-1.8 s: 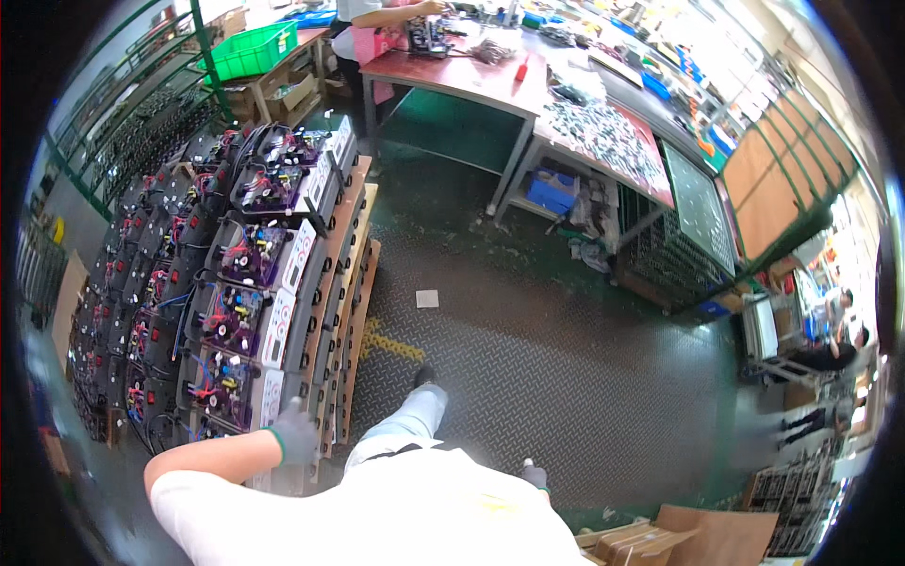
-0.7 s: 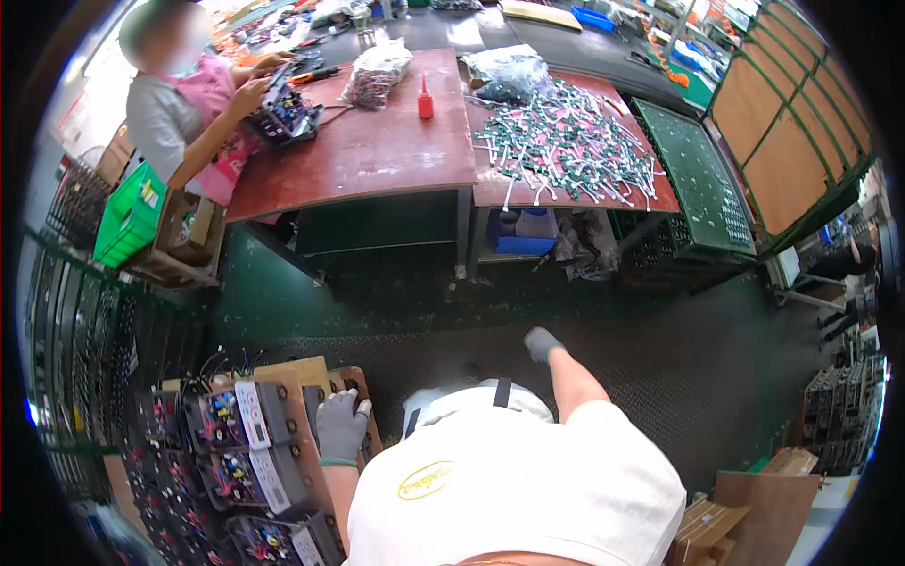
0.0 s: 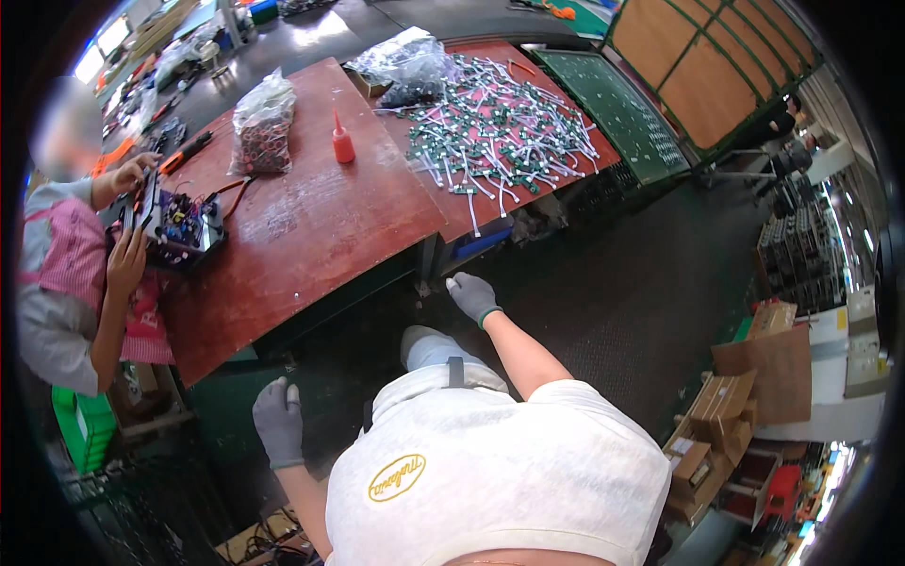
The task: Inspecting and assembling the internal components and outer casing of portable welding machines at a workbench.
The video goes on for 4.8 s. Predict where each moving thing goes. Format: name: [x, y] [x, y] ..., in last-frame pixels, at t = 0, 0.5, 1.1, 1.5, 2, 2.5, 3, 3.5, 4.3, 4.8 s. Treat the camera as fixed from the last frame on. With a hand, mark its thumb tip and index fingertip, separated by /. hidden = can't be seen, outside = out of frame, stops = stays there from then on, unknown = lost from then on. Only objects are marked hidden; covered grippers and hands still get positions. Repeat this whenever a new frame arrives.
grey portable welding machine: [177, 226] [177, 226] [177, 226] [177, 226] [177, 226] [177, 235] [200, 223] [248, 205] [263, 218] [262, 219]
left hand: [292, 391]/[284, 383] [271, 323]/[266, 322] [271, 323]/[269, 335] [275, 315]/[271, 327] [278, 313]/[272, 322] [271, 310]/[270, 321] [159, 292]/[152, 288] [211, 223]/[209, 219] [236, 242]/[223, 244] [235, 242]/[224, 244]
right hand: [447, 280]/[455, 287] [369, 216]/[386, 226] [352, 222]/[369, 227] [312, 209]/[320, 218] [165, 225]/[186, 229] [175, 203]/[187, 216] [204, 184]/[214, 194] [255, 139]/[263, 148] [244, 180]/[246, 140] [252, 176]/[246, 134]

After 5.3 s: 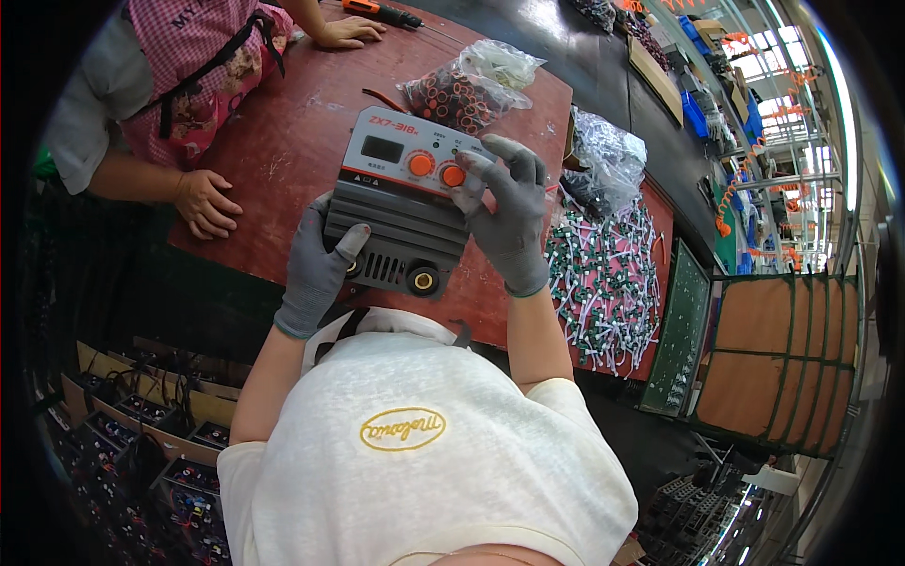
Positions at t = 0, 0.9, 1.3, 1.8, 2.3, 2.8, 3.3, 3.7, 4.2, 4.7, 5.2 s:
grey portable welding machine: [403, 202] [407, 203] [405, 201] [398, 200] [396, 203] [395, 196] [386, 190] [384, 187] stops
left hand: [364, 226]/[345, 195] [365, 229]/[345, 197] [362, 230]/[344, 198] [358, 225]/[341, 196] [352, 228]/[340, 206] [341, 234]/[328, 214] [336, 230]/[323, 211] [334, 224]/[323, 207] [334, 223]/[322, 206] [338, 210]/[328, 198] [350, 203]/[339, 199]
right hand: [461, 189]/[469, 158] [479, 196]/[470, 159] [485, 204]/[472, 166] [476, 199]/[457, 167] [476, 200]/[457, 174] [498, 208]/[499, 165] [501, 213]/[502, 175] [498, 210]/[497, 173] [495, 215]/[495, 181] [495, 212]/[494, 180] [435, 203]/[422, 171]

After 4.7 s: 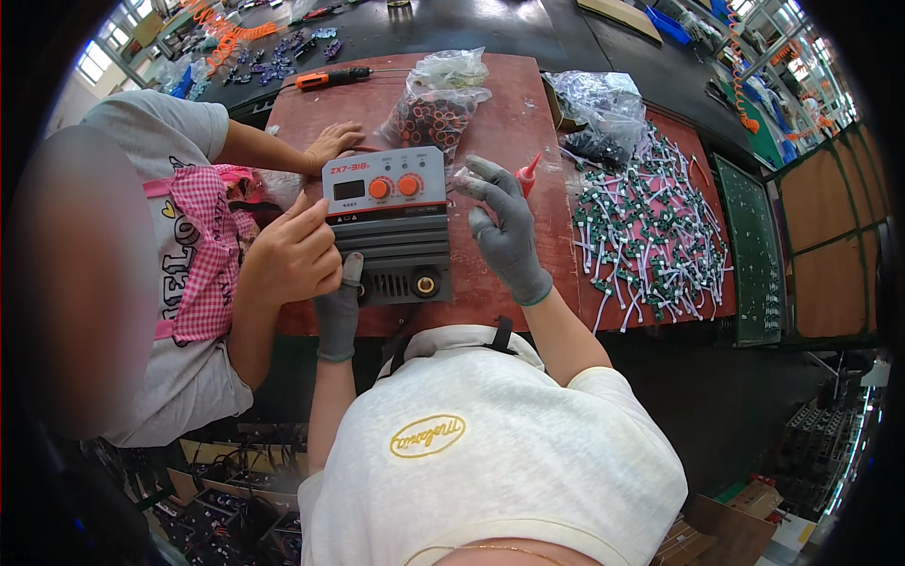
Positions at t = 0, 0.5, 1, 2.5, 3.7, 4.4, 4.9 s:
grey portable welding machine: [390, 224] [388, 223] [394, 222] [395, 221] [410, 214] [409, 215] [409, 225]
orange control knob: [379, 188] [379, 188] [379, 188] [379, 188] hidden [396, 173] [386, 189]
left hand: [355, 261]/[345, 253] [358, 251]/[352, 251] [359, 243]/[356, 239] [370, 250]/[351, 231] [383, 209]/[359, 193] [385, 211]/[353, 194] [392, 223]/[354, 203]
right hand: [477, 208]/[457, 182] [414, 224]/[388, 204] [391, 205]/[395, 167] [417, 229]/[396, 210] [395, 185]/[392, 175] [418, 171]/[388, 155] [413, 186]/[384, 177]

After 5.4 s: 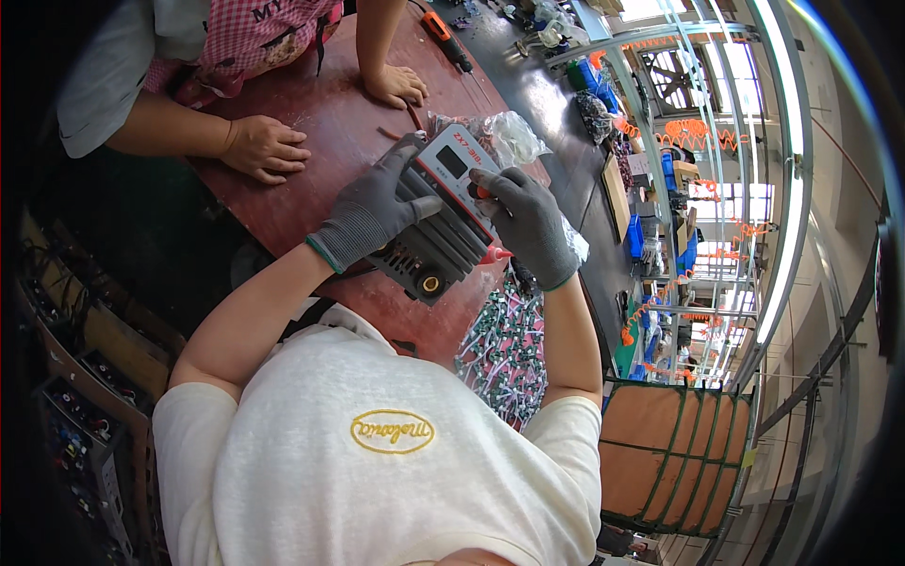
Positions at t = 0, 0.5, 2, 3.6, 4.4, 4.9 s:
right hand: [485, 203]/[476, 173] [485, 208]/[471, 177] [485, 198]/[483, 177] [469, 201]/[486, 158] [475, 200]/[479, 173] [472, 203]/[494, 191]

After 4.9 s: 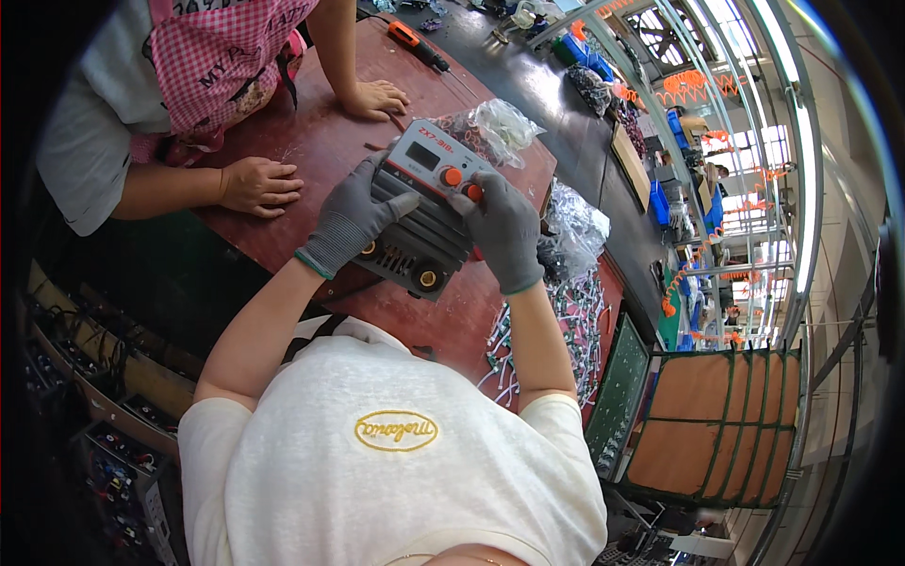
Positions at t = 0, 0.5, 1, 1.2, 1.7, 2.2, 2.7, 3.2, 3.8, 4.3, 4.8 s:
grey portable welding machine: [423, 208] [418, 213] [428, 205] [435, 197] [445, 193] [440, 199] [432, 205] stops
orange control knob: [474, 192] [469, 202] [487, 203] [494, 204] [510, 205] hidden hidden hidden hidden hidden hidden
left hand: [415, 199]/[390, 156] [408, 205]/[389, 165] [419, 256]/[417, 233] [406, 259]/[402, 237] [402, 231]/[393, 230] [426, 203]/[432, 178] [422, 194]/[403, 162] [420, 201]/[398, 165] [422, 198]/[399, 158] stops
right hand: [457, 198]/[476, 182] [458, 208]/[469, 187] [459, 203]/[474, 195] [493, 188]/[506, 178] [519, 192]/[503, 183] [471, 182]/[477, 175] [471, 190]/[478, 187] [495, 191]/[492, 186] [449, 178]/[469, 168] [490, 173]/[498, 173] [479, 185]/[486, 180]

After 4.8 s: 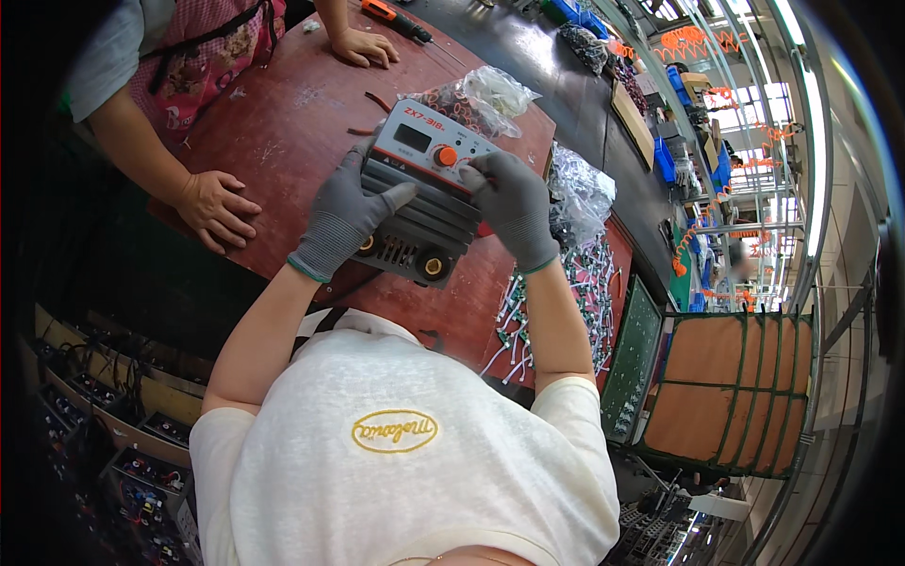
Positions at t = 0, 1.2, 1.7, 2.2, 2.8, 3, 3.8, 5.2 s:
orange control knob: hidden [482, 176] [477, 173] [471, 172] [465, 171] stops
left hand: [413, 188]/[384, 145] [413, 190]/[385, 147] [417, 189]/[393, 149] [432, 257]/[433, 237] [438, 242]/[433, 229] [423, 233]/[428, 221] [399, 192]/[377, 152] [406, 192]/[383, 154]
right hand: [470, 167]/[478, 160] [486, 189]/[482, 162] [483, 182]/[472, 160] [481, 181]/[463, 156] [471, 182]/[457, 151] [495, 177]/[489, 142] [481, 192]/[479, 165] [462, 184]/[496, 139]

